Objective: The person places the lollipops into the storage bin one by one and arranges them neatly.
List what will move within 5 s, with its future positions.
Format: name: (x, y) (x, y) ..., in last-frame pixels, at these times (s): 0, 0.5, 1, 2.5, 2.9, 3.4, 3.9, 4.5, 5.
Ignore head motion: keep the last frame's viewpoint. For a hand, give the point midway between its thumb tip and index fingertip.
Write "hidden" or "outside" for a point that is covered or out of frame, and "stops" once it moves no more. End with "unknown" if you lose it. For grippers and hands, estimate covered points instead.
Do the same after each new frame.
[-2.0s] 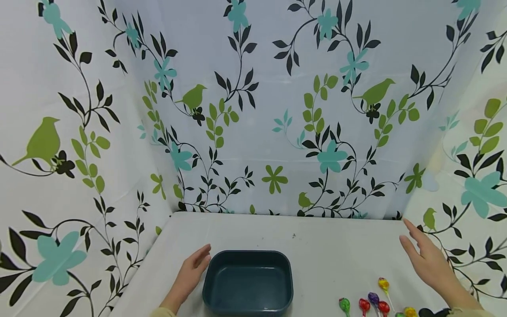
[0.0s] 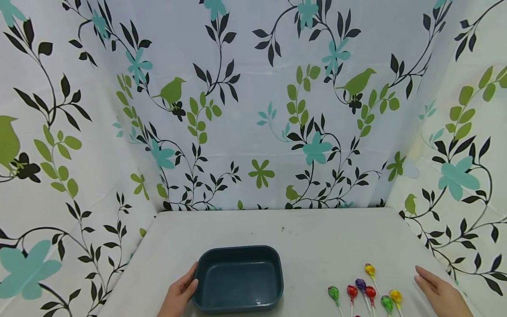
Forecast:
yellow lollipop: (396, 299) (396, 299) (398, 293) (228, 250) (214, 265) (211, 273) stops
right hand: (408, 274) (386, 294) (389, 291) (224, 247) (209, 265) (206, 271) (202, 275) (204, 270) (283, 213)

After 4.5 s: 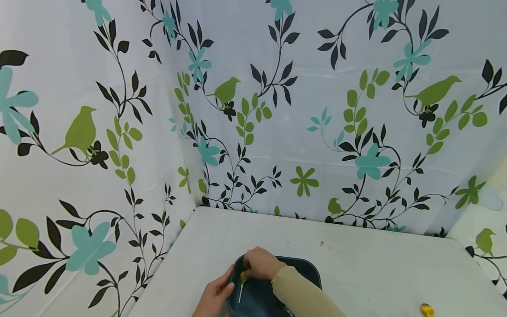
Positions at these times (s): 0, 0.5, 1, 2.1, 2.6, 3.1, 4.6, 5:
yellow lollipop: (428, 311) (428, 311) (428, 311) (427, 309) (431, 299) (429, 270) (269, 262) (259, 277)
right hand: (240, 274) (330, 227) (472, 245) (415, 302) (419, 293) (420, 263) (263, 258) (252, 274)

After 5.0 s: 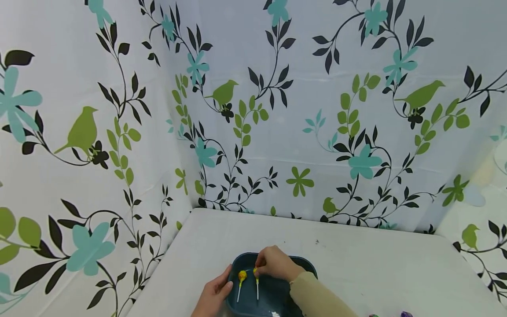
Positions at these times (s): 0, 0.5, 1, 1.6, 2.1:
right hand: (251, 272) (247, 274) (245, 274) (245, 274) (255, 262)

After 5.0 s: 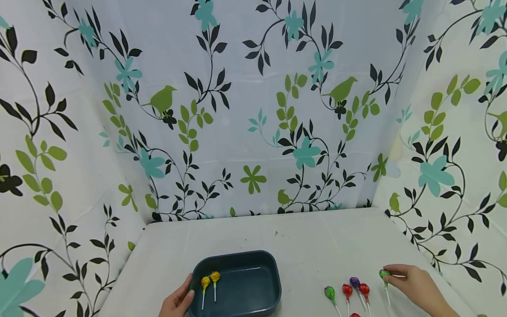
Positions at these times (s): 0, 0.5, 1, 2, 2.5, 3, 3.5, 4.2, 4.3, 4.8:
green lollipop: (385, 276) (360, 246) (287, 246) (224, 271) (223, 279) stops
right hand: (376, 273) (352, 243) (282, 244) (219, 269) (219, 277) (216, 279) (217, 279) (225, 261) (236, 252) (337, 231)

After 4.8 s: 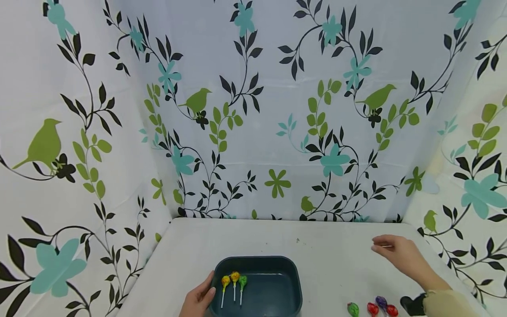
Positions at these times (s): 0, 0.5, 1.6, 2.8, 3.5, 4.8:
red lollipop: (392, 311) (392, 311) (393, 311) (357, 260) (267, 258) (250, 279)
right hand: (366, 244) (406, 268) (385, 308) (352, 257) (263, 255) (246, 277)

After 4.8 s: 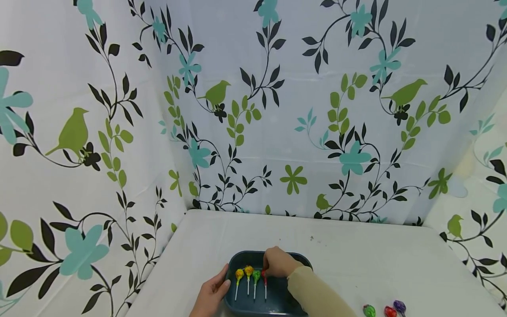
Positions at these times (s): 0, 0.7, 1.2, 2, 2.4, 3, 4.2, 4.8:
purple lollipop: (400, 307) (400, 307) (400, 307) (400, 307) (400, 307) (400, 307) (400, 301) (398, 261)
right hand: (260, 273) (261, 273) (268, 263) (392, 241) (410, 256) (405, 291) (392, 297) (389, 258)

